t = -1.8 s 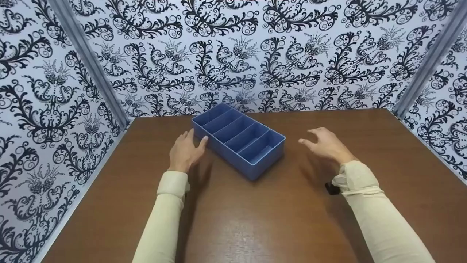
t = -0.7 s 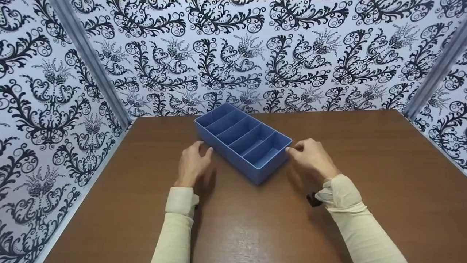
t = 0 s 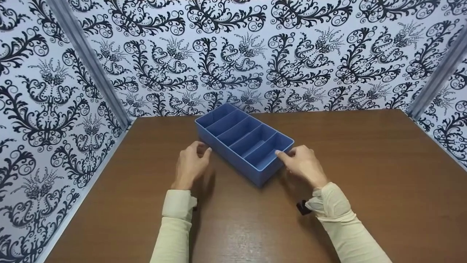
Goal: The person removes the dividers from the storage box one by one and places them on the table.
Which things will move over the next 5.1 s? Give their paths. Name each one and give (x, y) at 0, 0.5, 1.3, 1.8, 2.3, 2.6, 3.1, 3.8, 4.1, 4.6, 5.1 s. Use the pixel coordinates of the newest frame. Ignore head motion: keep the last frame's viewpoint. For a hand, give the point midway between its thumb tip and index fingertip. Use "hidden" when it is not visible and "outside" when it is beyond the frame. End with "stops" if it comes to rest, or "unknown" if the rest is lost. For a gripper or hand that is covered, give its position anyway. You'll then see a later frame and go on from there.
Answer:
blue plastic storage box: (244, 143) (244, 143) (247, 146) (250, 151) (251, 154) (254, 157) (259, 162) (262, 165) stops
left hand: (209, 150) (207, 149) (202, 152) (200, 152) (198, 154) (198, 155) (200, 157) (207, 163) (209, 165) (212, 170) (213, 171)
right hand: (282, 160) (278, 160) (286, 163) (294, 165) (301, 166) (306, 166) (313, 167) (317, 166) (316, 165) (314, 164) (312, 157)

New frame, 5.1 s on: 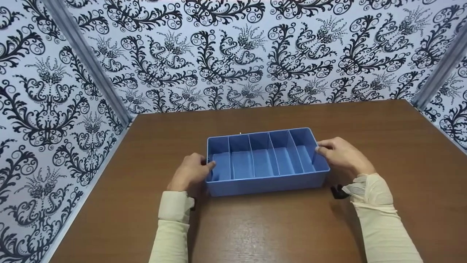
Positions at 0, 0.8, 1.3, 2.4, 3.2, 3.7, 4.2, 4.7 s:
right hand: (315, 151) (317, 147) (307, 145) (296, 158) (297, 157) (297, 158) (297, 155) (296, 151)

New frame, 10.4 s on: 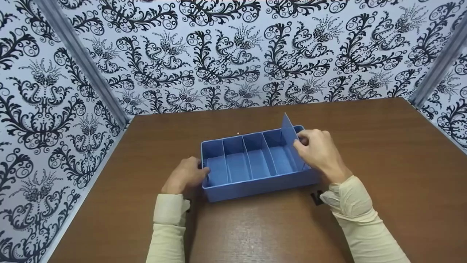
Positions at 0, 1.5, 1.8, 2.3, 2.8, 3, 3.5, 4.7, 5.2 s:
blue plastic divider: (293, 142) (301, 135) (307, 131) (318, 127) (323, 126) (324, 127) (333, 128) (336, 134) (336, 134)
right hand: (296, 143) (307, 133) (313, 130) (326, 126) (333, 126) (334, 127) (343, 126) (345, 131) (345, 132)

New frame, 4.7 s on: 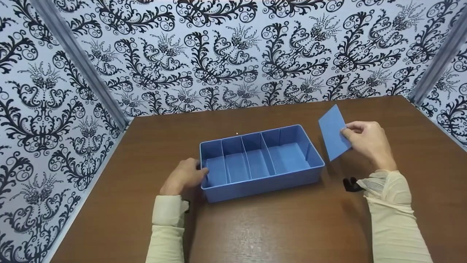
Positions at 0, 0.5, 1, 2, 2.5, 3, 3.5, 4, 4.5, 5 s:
blue plastic divider: (335, 133) (334, 133) (334, 135) (333, 137) (333, 139) (332, 140) (331, 141) (330, 143) stops
right hand: (343, 130) (343, 131) (342, 133) (342, 134) (340, 136) (340, 137) (339, 138) (338, 140) stops

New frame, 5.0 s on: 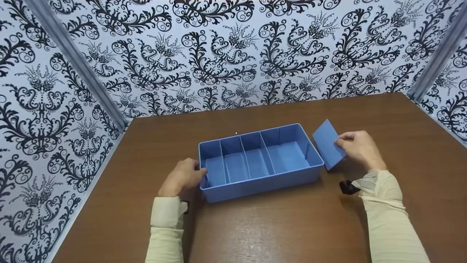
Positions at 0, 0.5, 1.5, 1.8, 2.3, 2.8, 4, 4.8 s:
right hand: (336, 142) (337, 145) (340, 153) (340, 154) (340, 155) (341, 155) (325, 134) (277, 148)

